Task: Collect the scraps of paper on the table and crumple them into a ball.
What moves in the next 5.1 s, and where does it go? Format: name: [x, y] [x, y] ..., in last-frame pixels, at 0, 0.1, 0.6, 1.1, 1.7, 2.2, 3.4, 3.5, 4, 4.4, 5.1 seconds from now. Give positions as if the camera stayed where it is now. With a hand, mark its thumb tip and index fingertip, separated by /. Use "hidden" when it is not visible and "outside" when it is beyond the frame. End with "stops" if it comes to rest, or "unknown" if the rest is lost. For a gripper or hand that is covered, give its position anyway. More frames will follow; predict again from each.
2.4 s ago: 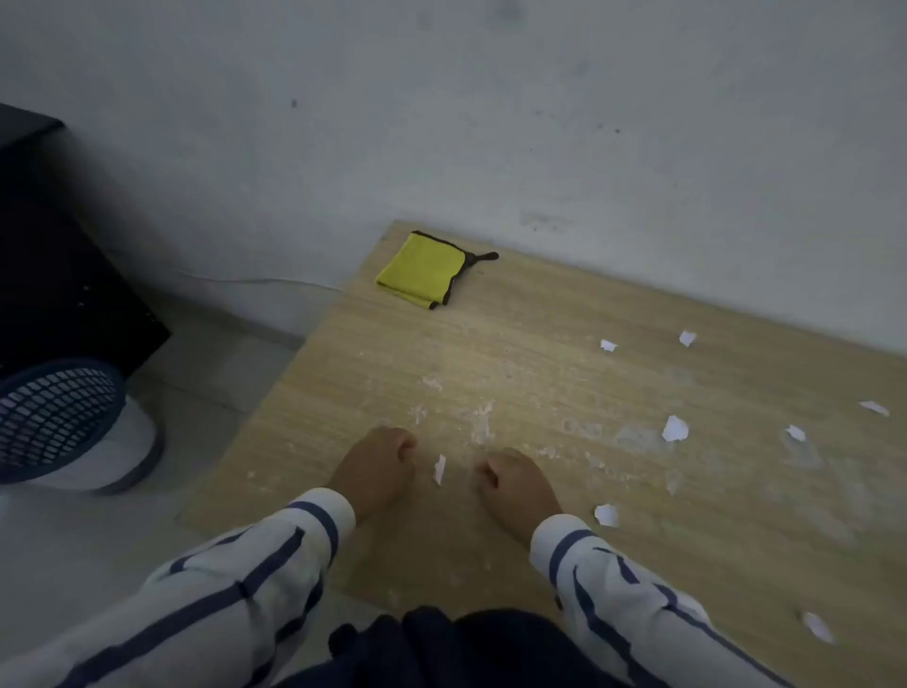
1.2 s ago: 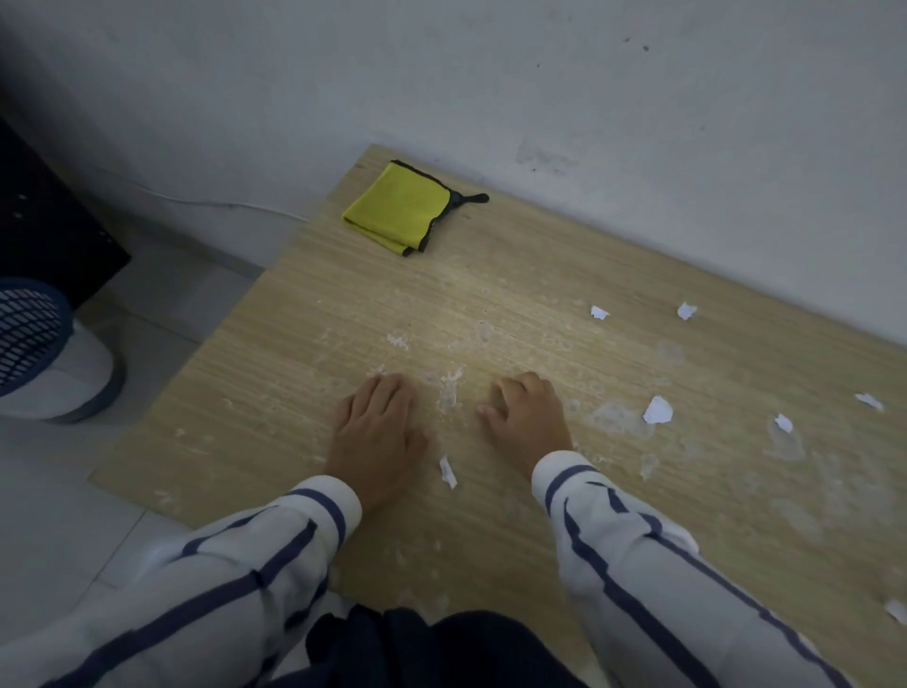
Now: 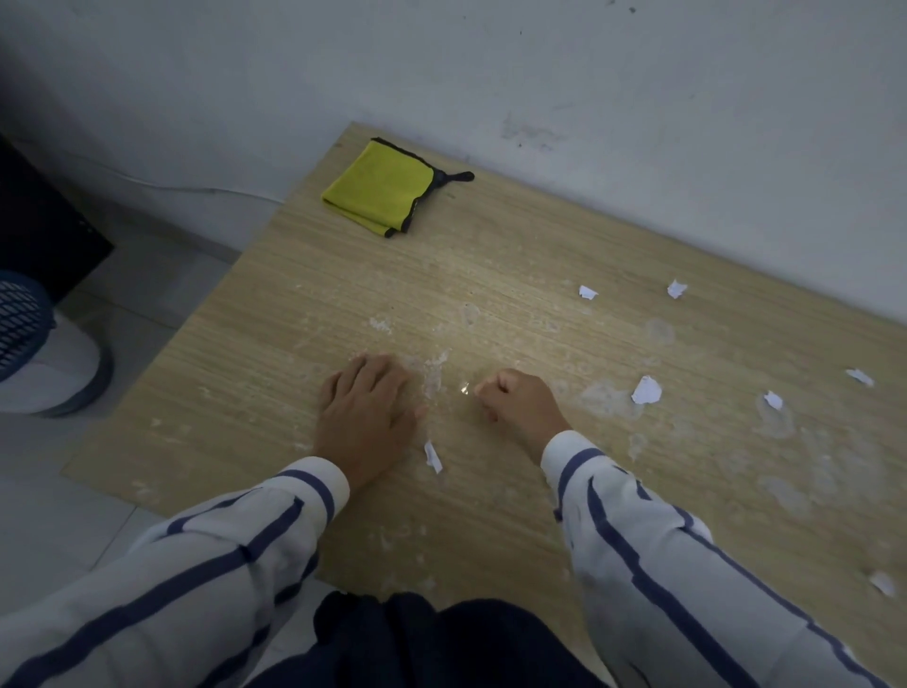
narrow folded paper scrap: [432, 457] [432, 457] [429, 456] [437, 463] [461, 441] hidden hidden hidden [482, 439] stops
rounded white paper scrap: [560, 483] [560, 483] [560, 483] [533, 473] [501, 461] [469, 460] [497, 459] stops
large white paper scrap: [646, 390] [646, 390] [646, 390] [646, 390] [646, 390] [646, 390] [625, 382] [582, 396] [494, 419] [502, 417] [502, 417]
left hand: [416, 405]/[402, 373] [417, 412]/[407, 381] [411, 438]/[423, 437] [445, 434]/[446, 434] [457, 426]/[453, 429] [458, 424]/[458, 424] [474, 381]/[467, 367] [474, 377]/[467, 370] [470, 382]/[464, 379] [450, 374]/[461, 368] [569, 297]/[588, 286]
right hand: [482, 386]/[488, 404] [470, 407]/[481, 431] [443, 483]/[441, 469] [495, 455]/[488, 444] [504, 460]/[495, 455] [484, 450]/[480, 439] [628, 377]/[636, 392] [582, 391]/[591, 415] [489, 443]/[491, 427] [483, 437]/[482, 437] [569, 385]/[569, 375]

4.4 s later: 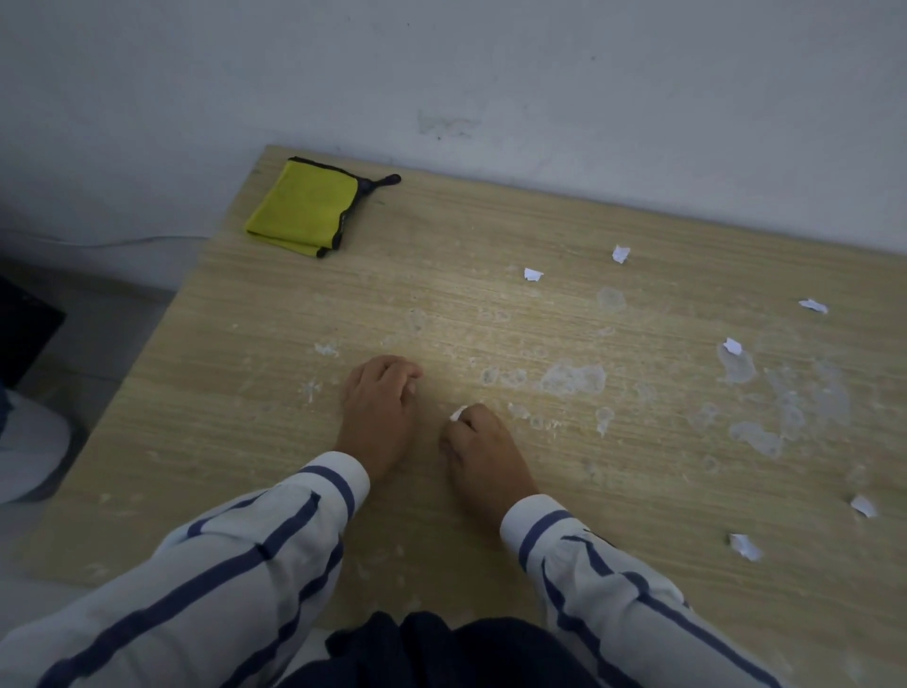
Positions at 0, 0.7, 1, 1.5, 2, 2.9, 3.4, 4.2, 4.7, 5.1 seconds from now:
rounded white paper scrap: [464, 461] [464, 461] [464, 461] [464, 461] [464, 461] [490, 440] [495, 450] stops
large white paper scrap: [458, 413] [458, 413] [458, 413] [458, 413] [458, 413] [482, 420] [490, 432] stops
small white paper scrap: [533, 274] [533, 274] [536, 277] [508, 348] [460, 426] hidden hidden hidden hidden hidden
left hand: [404, 384]/[415, 375] [515, 281]/[533, 266] [531, 266]/[529, 266] [513, 344]/[505, 346] [477, 434]/[473, 410] [501, 457]/[482, 409] [498, 451]/[490, 424] [499, 448]/[489, 424] [500, 449]/[488, 419] [501, 447]/[486, 415]
right hand: [449, 441]/[449, 440] [527, 370]/[528, 360] [527, 347]/[537, 340] [531, 364]/[540, 346] [520, 402]/[529, 376] [588, 506]/[603, 468] [581, 479]/[603, 457] [593, 435]/[598, 431] [608, 420]/[604, 432] [612, 414]/[607, 430]

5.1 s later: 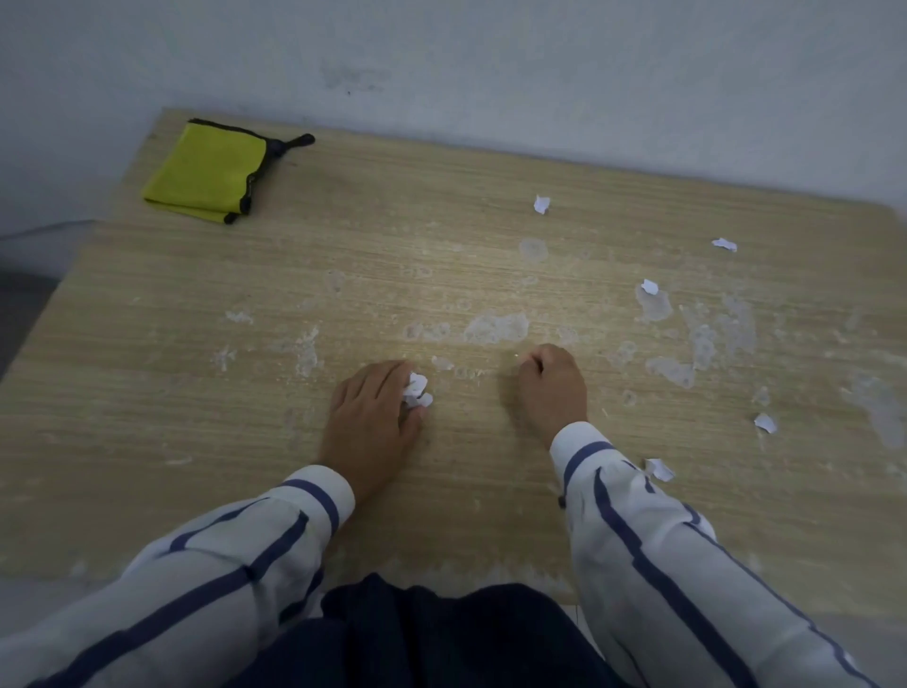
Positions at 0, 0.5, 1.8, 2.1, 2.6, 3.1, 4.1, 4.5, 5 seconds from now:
rounded white paper scrap: [421, 400] [415, 420] hidden [405, 406] [445, 417] stops
large white paper scrap: [415, 384] [403, 382] [406, 383] [405, 384] [432, 392] stops
oblong white paper scrap: [659, 470] [659, 470] [659, 470] [659, 470] [659, 470] [659, 470] [636, 440] [626, 429] [560, 378]
left hand: [421, 399]/[407, 371] [414, 421]/[383, 367] [389, 397]/[389, 386] [388, 399]/[390, 387] [409, 409]/[411, 388] [475, 419]/[463, 378] [576, 424]/[542, 369] [637, 431]/[619, 407] [567, 374]/[560, 377]
right hand: [530, 359]/[526, 374] [417, 409]/[426, 414] [418, 419]/[409, 412] [417, 392]/[417, 403] [451, 401]/[450, 390] [567, 435]/[562, 425] [661, 447]/[648, 448] [636, 427]/[634, 432] [653, 345]/[641, 335]

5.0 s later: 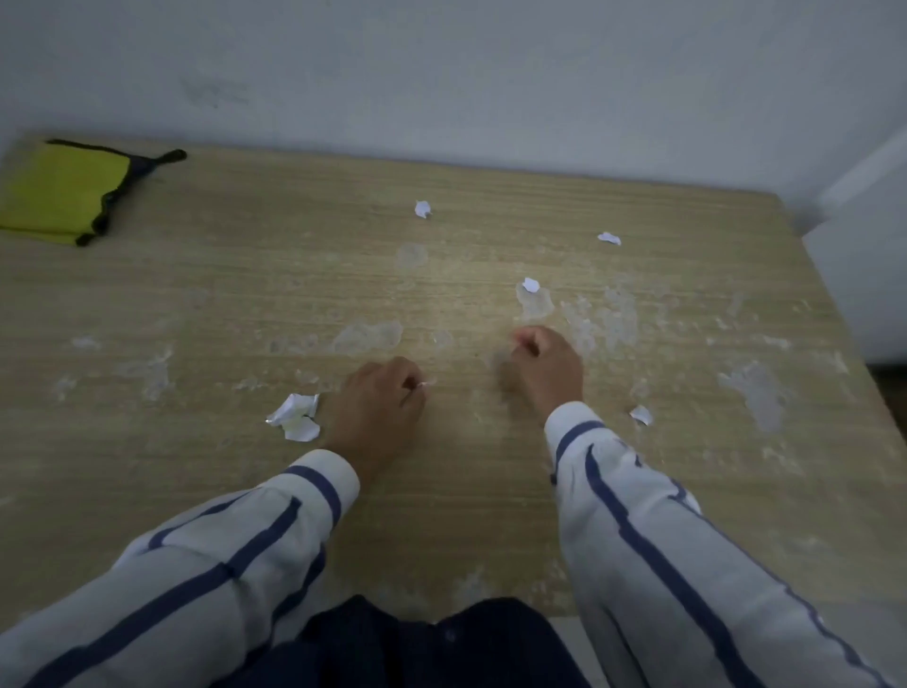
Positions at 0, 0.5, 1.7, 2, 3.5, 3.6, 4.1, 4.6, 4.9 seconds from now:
oblong white paper scrap: [422, 383] [310, 373] hidden hidden hidden hidden hidden hidden hidden
crinkled white paper scrap: [422, 209] [422, 209] [422, 209] [422, 209] [310, 392] hidden hidden hidden hidden
left hand: [424, 379]/[420, 382] [303, 368]/[309, 373] [291, 351]/[299, 339] [359, 284]/[362, 264] [310, 363]/[315, 371] [317, 377]/[317, 383] [297, 398]/[313, 384] [297, 398]/[289, 355] [264, 346]/[273, 329]
right hand: [519, 343]/[510, 333] [522, 293]/[515, 285] [332, 372]/[333, 372] [398, 325]/[400, 306] [376, 369]/[384, 364] [374, 380]/[383, 369] [316, 413]/[327, 386] [298, 390]/[320, 368] [338, 334]/[342, 323]

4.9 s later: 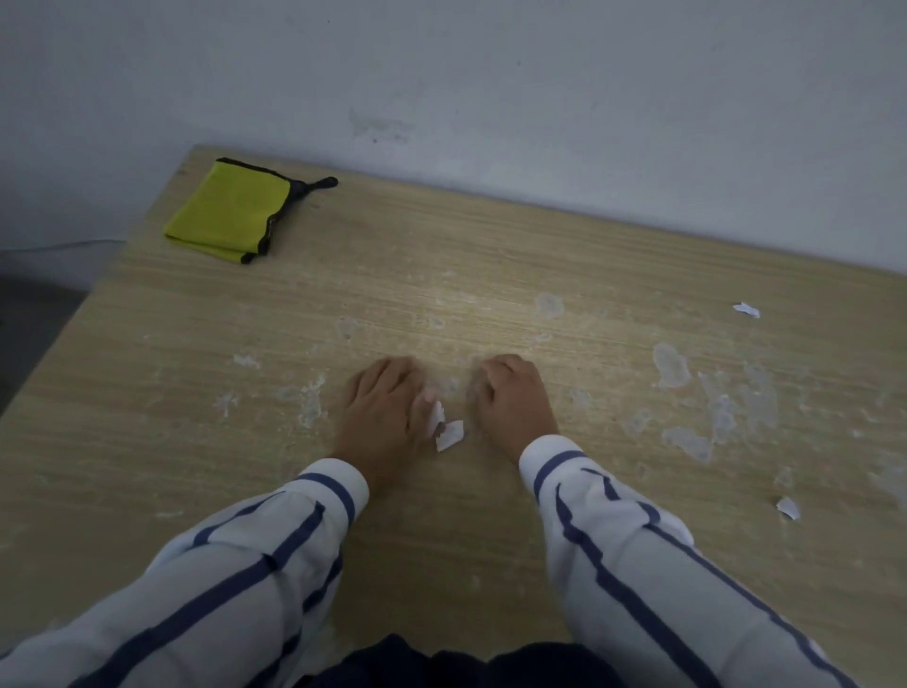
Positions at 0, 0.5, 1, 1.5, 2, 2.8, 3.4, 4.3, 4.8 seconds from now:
left hand: [429, 391]/[420, 368] [417, 386]/[419, 374] [418, 390]/[409, 402] [384, 376]/[364, 341] [385, 374]/[366, 339] [386, 373]/[368, 338] [388, 391]/[372, 354] [399, 413]/[415, 385] [398, 424]/[411, 412]
right hand: [485, 382]/[482, 368] [473, 319]/[480, 319] [481, 322]/[482, 329] [481, 314]/[480, 316] [480, 315]/[478, 318] [464, 350]/[460, 361] [433, 429]/[434, 436] [452, 440]/[445, 434] [452, 456]/[448, 426]

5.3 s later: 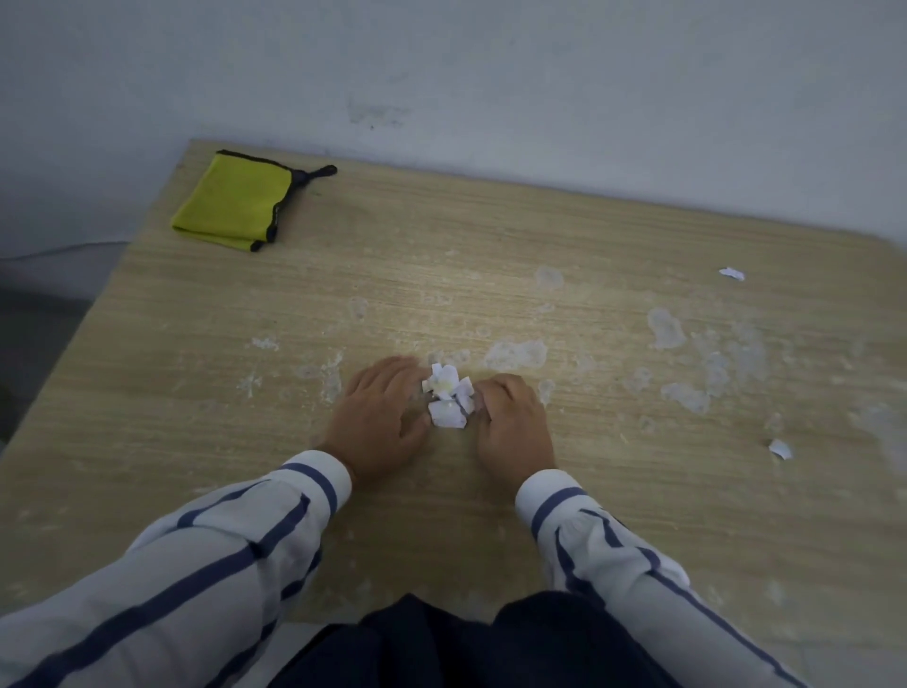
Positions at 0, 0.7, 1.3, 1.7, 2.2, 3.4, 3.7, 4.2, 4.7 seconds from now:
curled white paper scrap: [779, 450] [779, 450] [789, 451] [768, 449] [701, 426] [437, 368] hidden hidden hidden
left hand: [425, 415]/[423, 374] [596, 492]/[574, 452] [739, 480]/[699, 427] [734, 464]/[724, 424] [702, 426]/[706, 430] [457, 410]/[451, 398] [505, 448]/[492, 414] [519, 453]/[509, 425] [525, 452]/[520, 433]
right hand: [481, 402]/[476, 392] [646, 473]/[644, 455] [787, 463]/[784, 449] [787, 458]/[761, 453] [708, 432]/[705, 433] [561, 454]/[557, 426] [556, 444]/[575, 419] [559, 451]/[572, 427] [568, 433]/[575, 440]

